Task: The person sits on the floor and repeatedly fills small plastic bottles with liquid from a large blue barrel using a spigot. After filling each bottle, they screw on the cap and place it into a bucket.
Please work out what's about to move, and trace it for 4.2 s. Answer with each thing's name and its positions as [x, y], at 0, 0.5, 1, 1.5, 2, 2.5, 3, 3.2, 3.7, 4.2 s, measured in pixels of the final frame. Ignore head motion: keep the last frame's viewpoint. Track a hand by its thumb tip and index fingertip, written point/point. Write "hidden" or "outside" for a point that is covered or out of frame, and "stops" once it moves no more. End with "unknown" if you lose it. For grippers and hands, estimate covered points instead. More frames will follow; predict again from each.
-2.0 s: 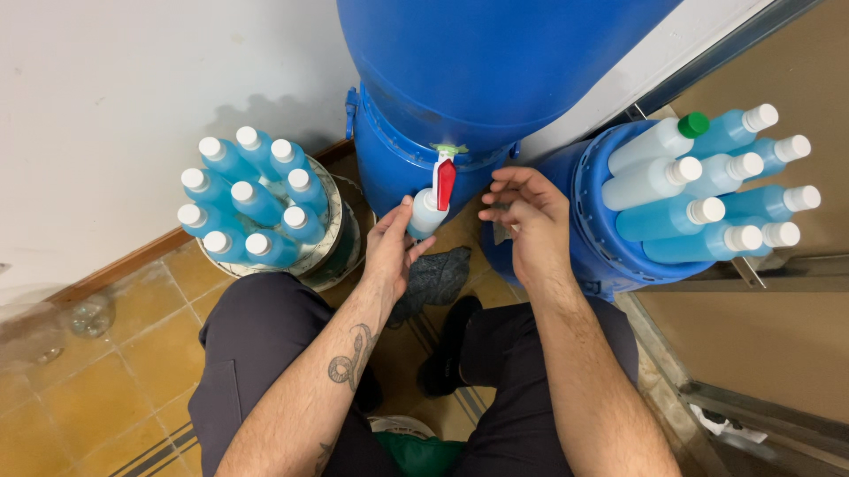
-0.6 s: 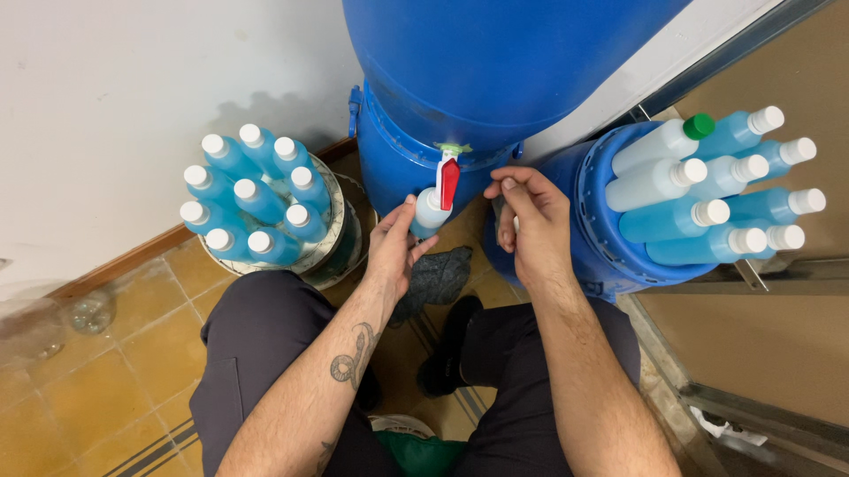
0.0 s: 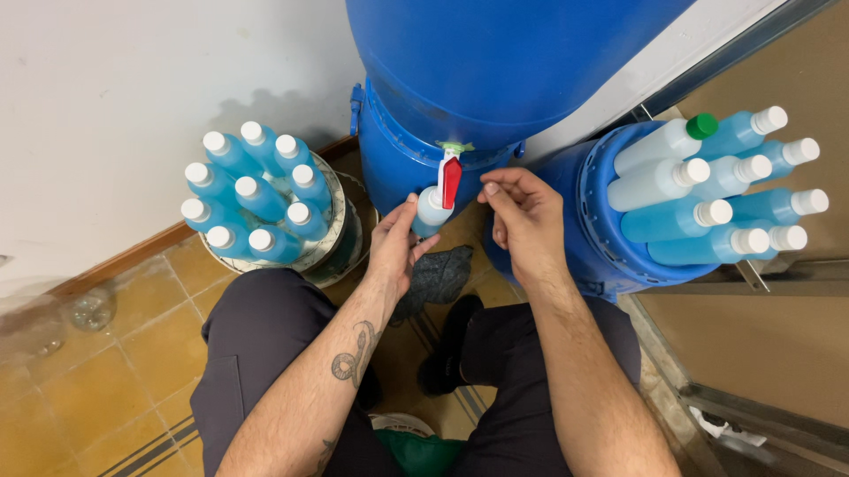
small translucent plastic bottle: [430, 213] [430, 213] [430, 212] [430, 214] [423, 211] [417, 215] [428, 227] [436, 247] [431, 280] [434, 285]
white screw cap: hidden [502, 210] [496, 201] [488, 204] [480, 210] [476, 255] [473, 282] [490, 265] [447, 297] [449, 299]
left hand: [416, 195]/[421, 200] [415, 194]/[421, 200] [416, 195]/[422, 200] [416, 195]/[422, 200] [424, 229]/[418, 185] [448, 222]/[425, 189] [455, 236]/[427, 203] [460, 256]/[432, 221] [467, 289]/[440, 245] [471, 293]/[446, 247]
right hand: [487, 184]/[482, 179] [454, 199]/[457, 172] [454, 198]/[448, 152] [444, 209]/[438, 148] [439, 207]/[440, 157] [415, 172]/[449, 158] [485, 270]/[484, 250] [492, 256]/[493, 237] [462, 278]/[442, 250] [453, 285]/[459, 271]

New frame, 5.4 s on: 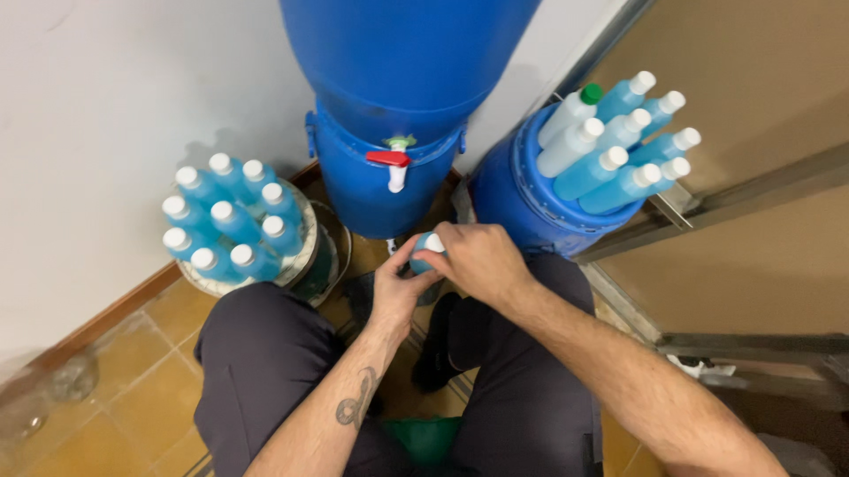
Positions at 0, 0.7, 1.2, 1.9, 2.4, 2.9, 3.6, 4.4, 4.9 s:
small translucent plastic bottle: [424, 254] [656, 72] [603, 88] [595, 91] stops
white screw cap: [435, 242] [714, 34] [625, 67] [613, 80] stops
small translucent plastic bottle: [618, 135] [618, 135] [618, 135] [618, 135] [688, 62] [412, 267] [403, 254] [398, 253] [394, 219]
white screw cap: [639, 118] [639, 118] [639, 118] [639, 118] [723, 77] [420, 248] [406, 239] [401, 236] hidden
left hand: [446, 270]/[420, 234] [435, 271]/[433, 250] [438, 275]/[438, 253] [434, 277]/[435, 255] [435, 274]/[433, 253] [436, 280]/[423, 257] [430, 266]/[413, 240] [427, 261]/[416, 248] [420, 232]/[398, 210]
right hand: [421, 255]/[444, 244] [676, 44]/[688, 38] [622, 78]/[612, 65] [642, 80]/[655, 91] [685, 80]/[703, 85] [409, 255]/[425, 248] [451, 210]/[408, 198] [381, 235]/[372, 228] [420, 191]/[411, 179]

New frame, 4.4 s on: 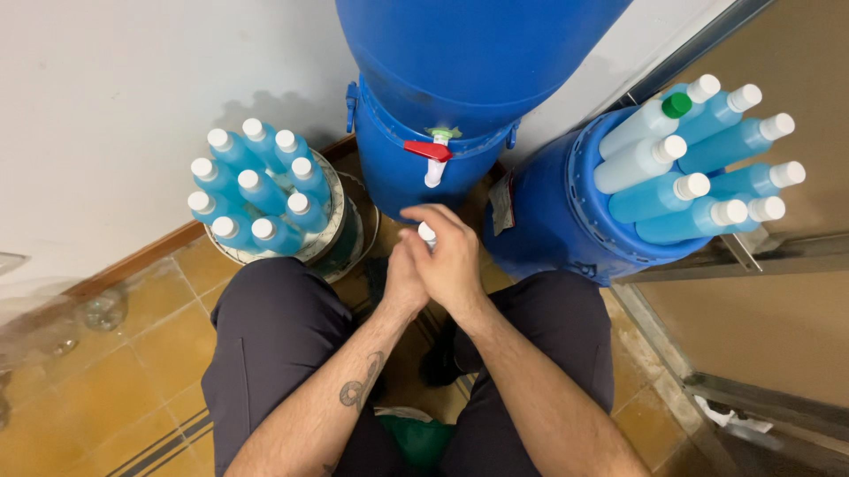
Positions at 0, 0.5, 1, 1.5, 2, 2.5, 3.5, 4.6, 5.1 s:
small translucent plastic bottle: [423, 242] [425, 207] [417, 189] [418, 192] stops
white screw cap: [427, 231] hidden hidden hidden hidden hidden [521, 190] stops
red spigot handle: [428, 150] [428, 150] [433, 148] [435, 147] [440, 153] [444, 159] stops
left hand: [452, 257]/[443, 240] [450, 225]/[430, 197] [448, 197]/[427, 173] [443, 198]/[429, 180] [446, 201]/[431, 175] [453, 208]/[434, 178] [430, 227]/[420, 189] [411, 173]/[416, 180] [412, 172]/[416, 181]
right hand: [406, 225]/[397, 217] [456, 182]/[449, 168] [393, 133]/[429, 152] [395, 126]/[415, 145] [403, 154]/[419, 153] [426, 168]/[427, 151] [516, 171]/[503, 163] stops

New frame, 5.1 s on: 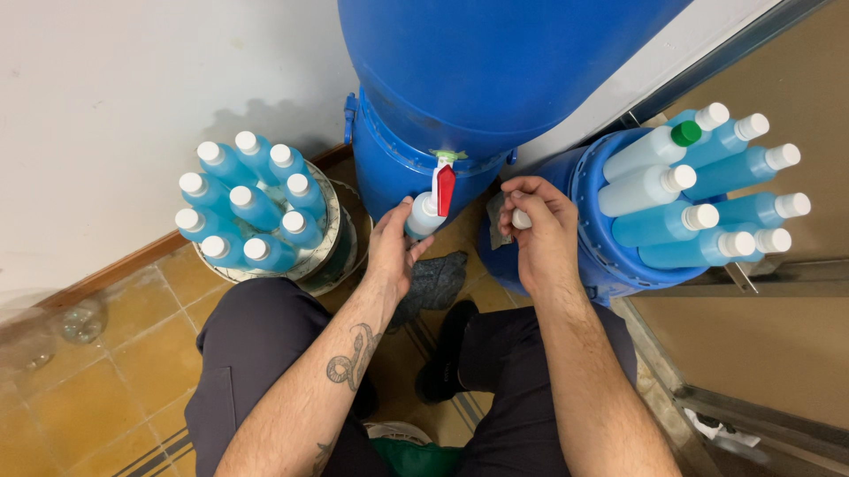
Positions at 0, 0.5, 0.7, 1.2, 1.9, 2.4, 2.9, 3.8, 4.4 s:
white screw cap: [521, 219] [521, 219] [521, 219] [519, 220] [516, 222] [514, 222] [514, 222] [487, 207] [482, 208]
right hand: [515, 195]/[504, 189] [513, 197]/[502, 189] [514, 196]/[502, 190] [512, 196]/[500, 191] [510, 198]/[497, 192] [506, 198]/[493, 192] [505, 196]/[491, 192] [445, 211]/[441, 155] [440, 213]/[435, 162]

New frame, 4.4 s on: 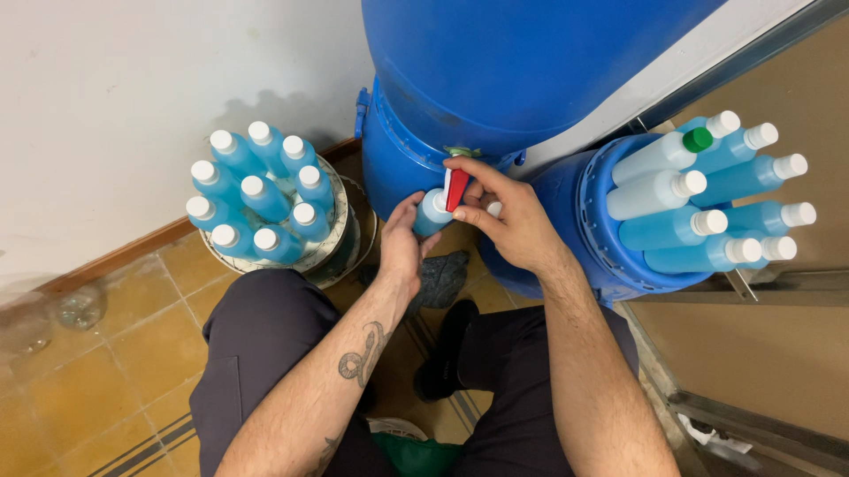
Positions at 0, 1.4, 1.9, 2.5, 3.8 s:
small translucent plastic bottle: [431, 213] [433, 217] [447, 242] [446, 244] [491, 258]
white screw cap: [494, 208] [492, 259] [464, 234] [466, 244] [507, 252]
left hand: [415, 206]/[423, 192] [461, 232]/[435, 198] [477, 258]/[452, 221] [473, 259]/[451, 219] [498, 288]/[482, 227]
right hand: [451, 211]/[448, 160] [492, 258]/[505, 238] [458, 238]/[459, 205] [468, 252]/[468, 235] [503, 258]/[516, 238]

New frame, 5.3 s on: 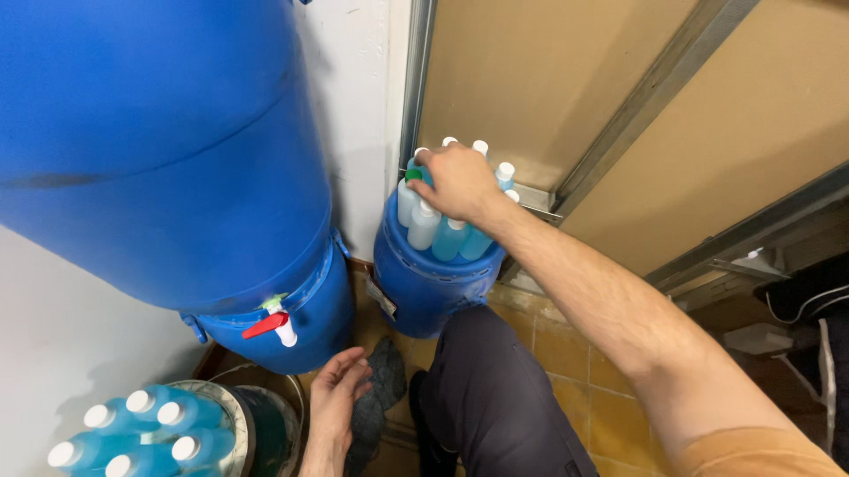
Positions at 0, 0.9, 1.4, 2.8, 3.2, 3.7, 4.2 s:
small translucent plastic bottle: [409, 200] [340, 373] [337, 369] [298, 351] [298, 352] [304, 354] [304, 348]
green screw cap: [413, 175] [329, 353] [333, 352] hidden hidden hidden [336, 305]
red spigot handle: [265, 325] [265, 325] [265, 325] [269, 316] [284, 311] [291, 315] [299, 319]
left hand: [363, 360]/[363, 351] [378, 368]/[358, 358] [361, 373]/[344, 357] [318, 343]/[291, 338] [317, 345]/[294, 336] [326, 343]/[293, 332] [329, 343]/[294, 330]
right hand: [409, 183]/[428, 171] [313, 370]/[321, 352] [319, 339]/[287, 341] [237, 341]/[271, 323] [249, 335]/[262, 320] [279, 344]/[274, 316] [330, 312]/[312, 310]

